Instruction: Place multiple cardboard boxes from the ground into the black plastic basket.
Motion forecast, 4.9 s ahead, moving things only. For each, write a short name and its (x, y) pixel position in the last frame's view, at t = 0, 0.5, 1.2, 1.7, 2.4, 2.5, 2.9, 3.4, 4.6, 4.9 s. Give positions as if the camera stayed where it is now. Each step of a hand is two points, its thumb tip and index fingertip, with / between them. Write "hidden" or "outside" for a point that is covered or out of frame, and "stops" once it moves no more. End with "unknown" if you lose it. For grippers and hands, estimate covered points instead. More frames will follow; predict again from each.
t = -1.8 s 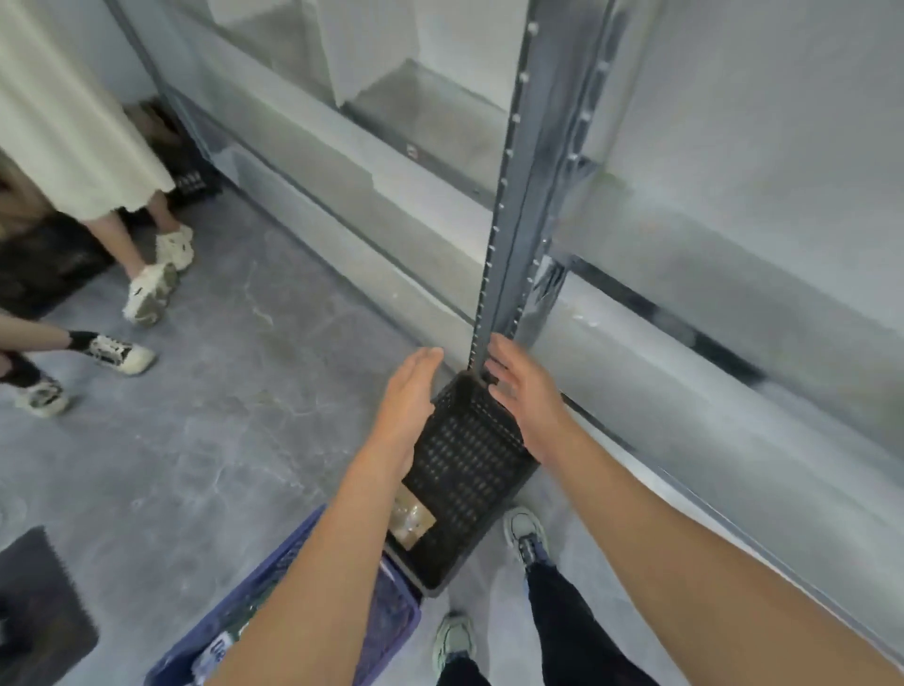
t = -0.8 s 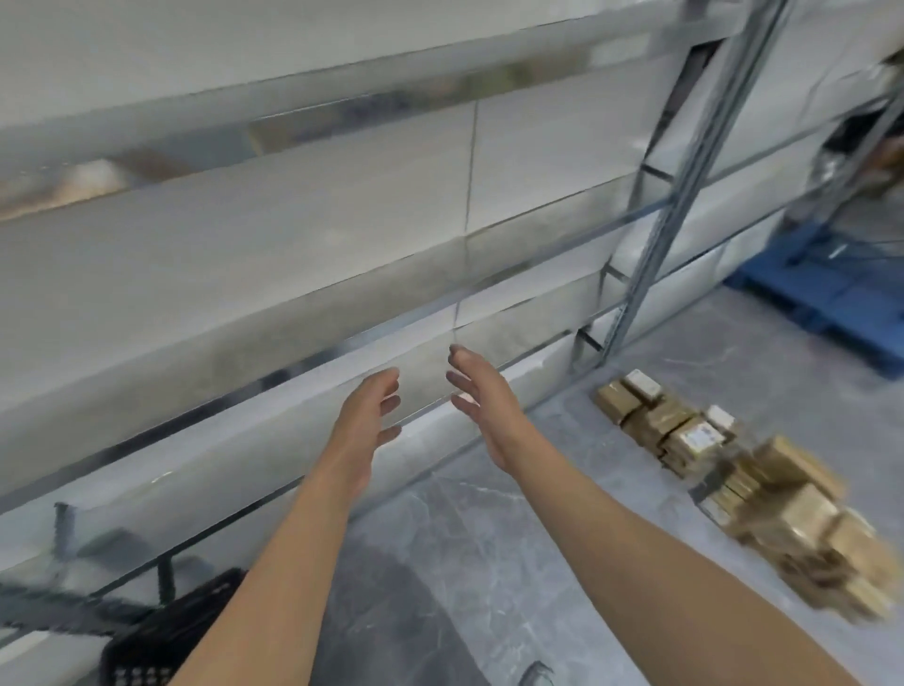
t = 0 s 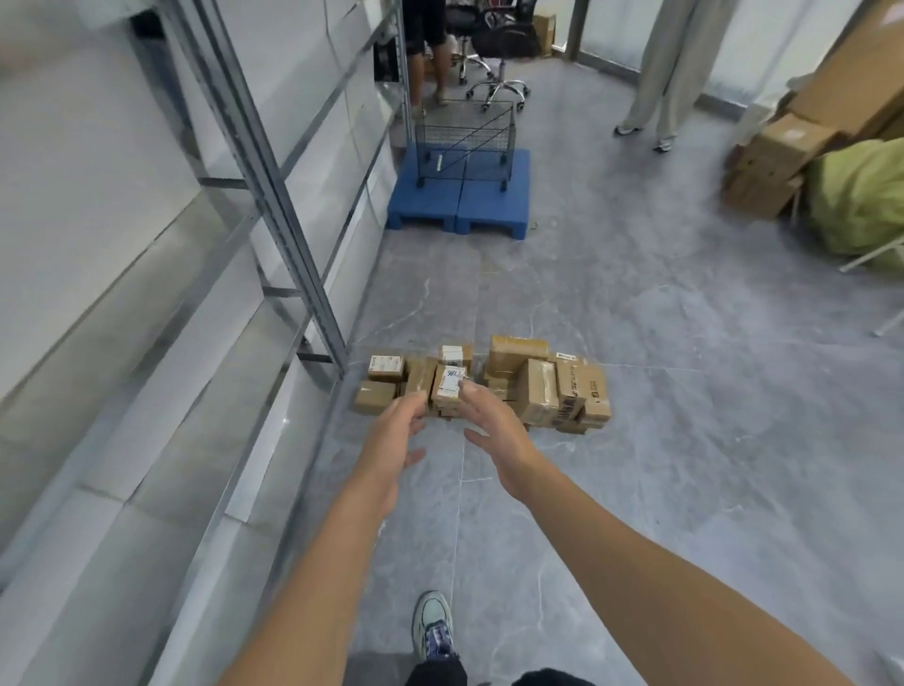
cardboard box with clear tape: (538, 389) (538, 389) (538, 389) (538, 389) (540, 388) (539, 389) (537, 396) (532, 395) (448, 292) (358, 341)
left hand: (422, 391)/(429, 392) (487, 338)/(487, 348) (543, 325)/(539, 334) (540, 361)/(539, 367) (541, 363)/(538, 376) (540, 363)/(532, 380) (532, 369)/(517, 375) (529, 372)/(517, 379) (459, 271)/(456, 266) (368, 328)/(361, 321)
right hand: (460, 385)/(456, 382) (537, 340)/(535, 345) (576, 330)/(574, 342) (560, 363)/(559, 370) (551, 379)/(550, 382) (550, 379)/(551, 382) (545, 379)/(554, 387) (539, 370)/(544, 381) (473, 242)/(461, 254) (376, 287)/(362, 300)

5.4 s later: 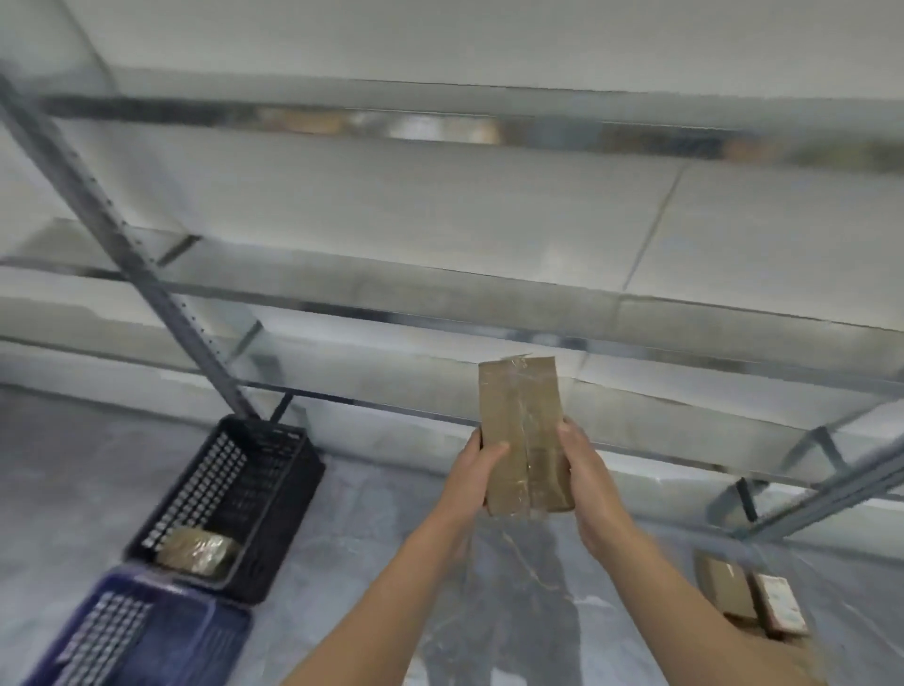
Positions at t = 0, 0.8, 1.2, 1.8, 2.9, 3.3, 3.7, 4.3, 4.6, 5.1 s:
cardboard box with clear tape: (524, 434) (294, 409) (234, 428) (207, 469) (243, 521) (242, 531) (243, 533) (248, 543) stops
left hand: (504, 448)/(512, 432) (266, 394)/(265, 402) (196, 413)/(201, 417) (145, 450)/(149, 468) (200, 504)/(199, 526) (212, 505)/(213, 523) (217, 507)/(210, 521) (167, 469)/(169, 485) (133, 404)/(141, 421) (125, 319)/(139, 325)
right hand: (560, 416)/(543, 413) (292, 370)/(283, 382) (211, 380)/(216, 396) (169, 428)/(181, 435) (213, 495)/(224, 497) (213, 502)/(220, 508) (213, 501)/(217, 510) (183, 448)/(196, 457) (163, 389)/(174, 399) (150, 296)/(161, 310)

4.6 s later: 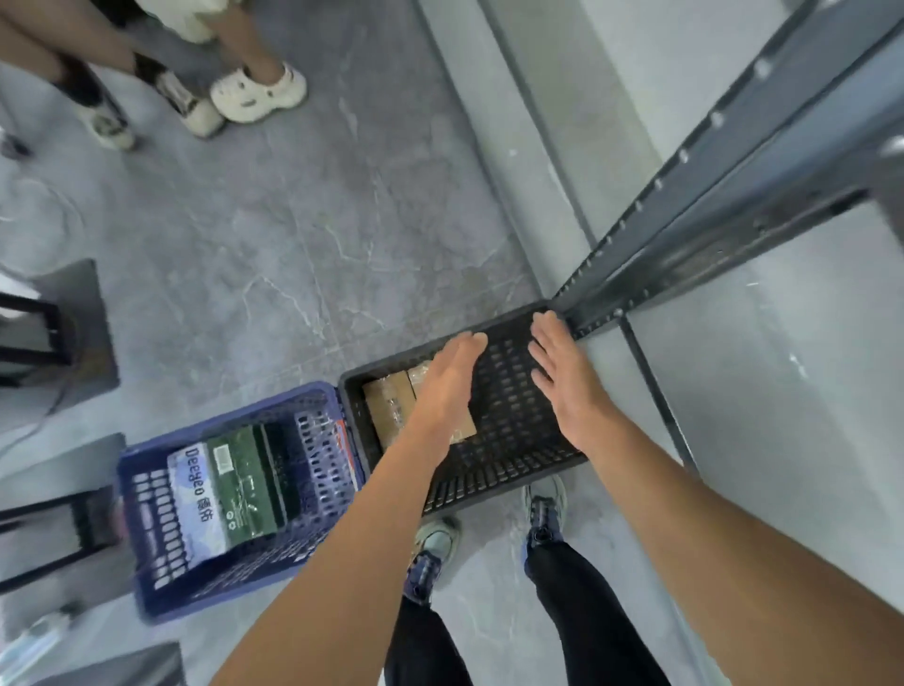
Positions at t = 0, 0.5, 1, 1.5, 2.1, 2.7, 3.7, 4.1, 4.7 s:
left hand: (482, 329)/(469, 331) (764, 392)/(737, 374) unknown
right hand: (542, 318)/(535, 317) outside/(858, 372) unknown

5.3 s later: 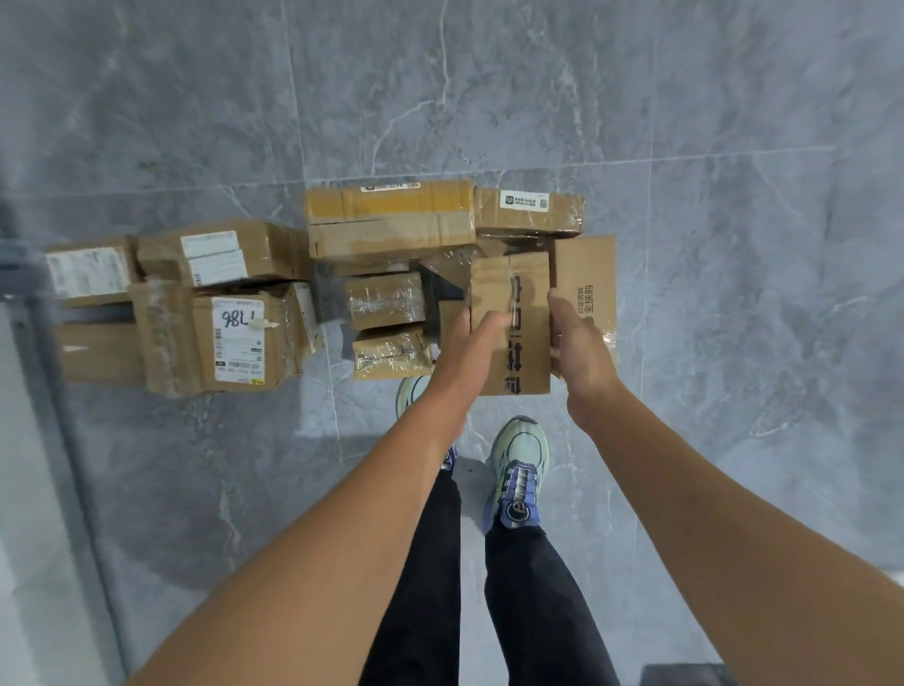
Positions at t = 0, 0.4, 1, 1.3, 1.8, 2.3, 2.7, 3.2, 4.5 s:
cardboard box with black-lettered tape: (510, 324) (496, 367) hidden hidden hidden hidden hidden outside outside
left hand: (511, 308)/(501, 302) (492, 409)/(435, 328) unknown
right hand: (550, 294)/(523, 312) (585, 347)/(534, 328) unknown

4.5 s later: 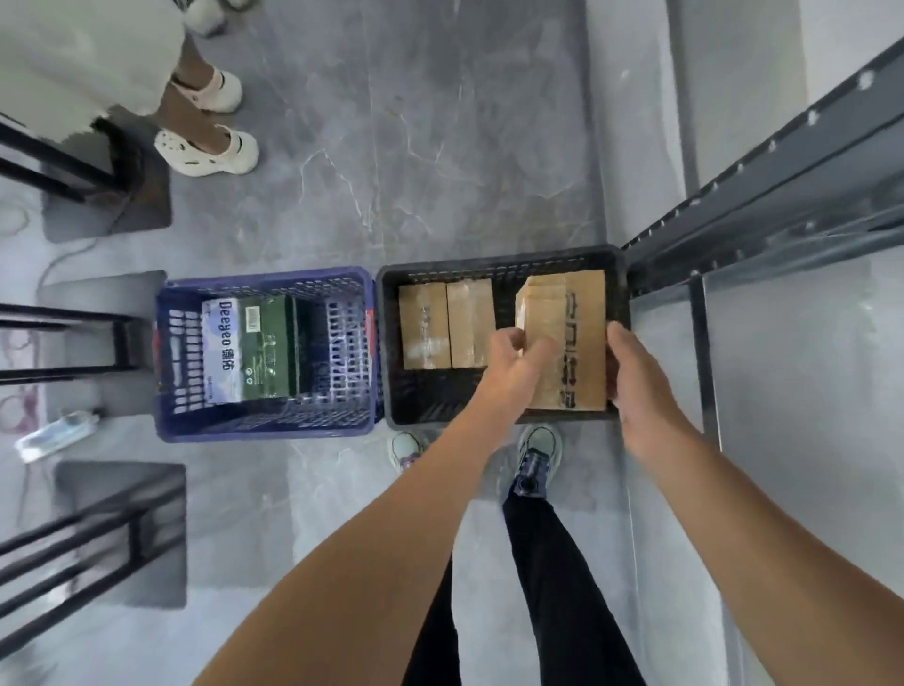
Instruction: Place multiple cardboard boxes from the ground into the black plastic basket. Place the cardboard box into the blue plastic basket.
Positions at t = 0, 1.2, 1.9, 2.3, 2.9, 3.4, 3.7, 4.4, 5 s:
cardboard box with black-lettered tape: (564, 341) (515, 308) (515, 309) (513, 318) (513, 318) (513, 318) (513, 318) hidden hidden
left hand: (552, 345)/(529, 342) (526, 315)/(516, 322) (528, 314)/(517, 314) (518, 298)/(507, 295) (602, 244)/(595, 260) unknown
right hand: (613, 329)/(583, 335) (537, 302)/(527, 305) (540, 297)/(524, 304) (557, 280)/(553, 287) (698, 271)/(681, 266) unknown

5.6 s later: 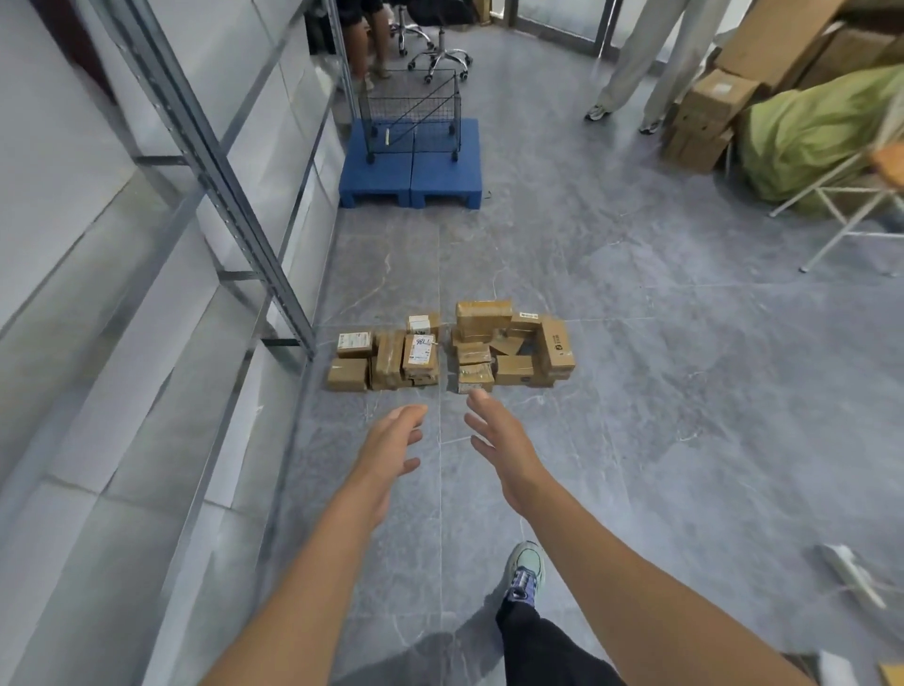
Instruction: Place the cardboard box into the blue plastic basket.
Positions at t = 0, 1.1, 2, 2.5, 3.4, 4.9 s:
long cardboard box with black cartoon logo: (557, 347) (557, 347) (557, 347) (557, 344) (520, 257) (227, 602)
left hand: (422, 406)/(424, 406) (549, 270)/(548, 283) (552, 322)/(553, 327) (554, 332)/(555, 339) (514, 247)/(511, 238) (236, 620)/(200, 632)
right hand: (475, 391)/(472, 391) (589, 264)/(583, 277) (574, 314)/(575, 327) (567, 330)/(559, 339) (534, 239)/(522, 246) (185, 540)/(207, 587)

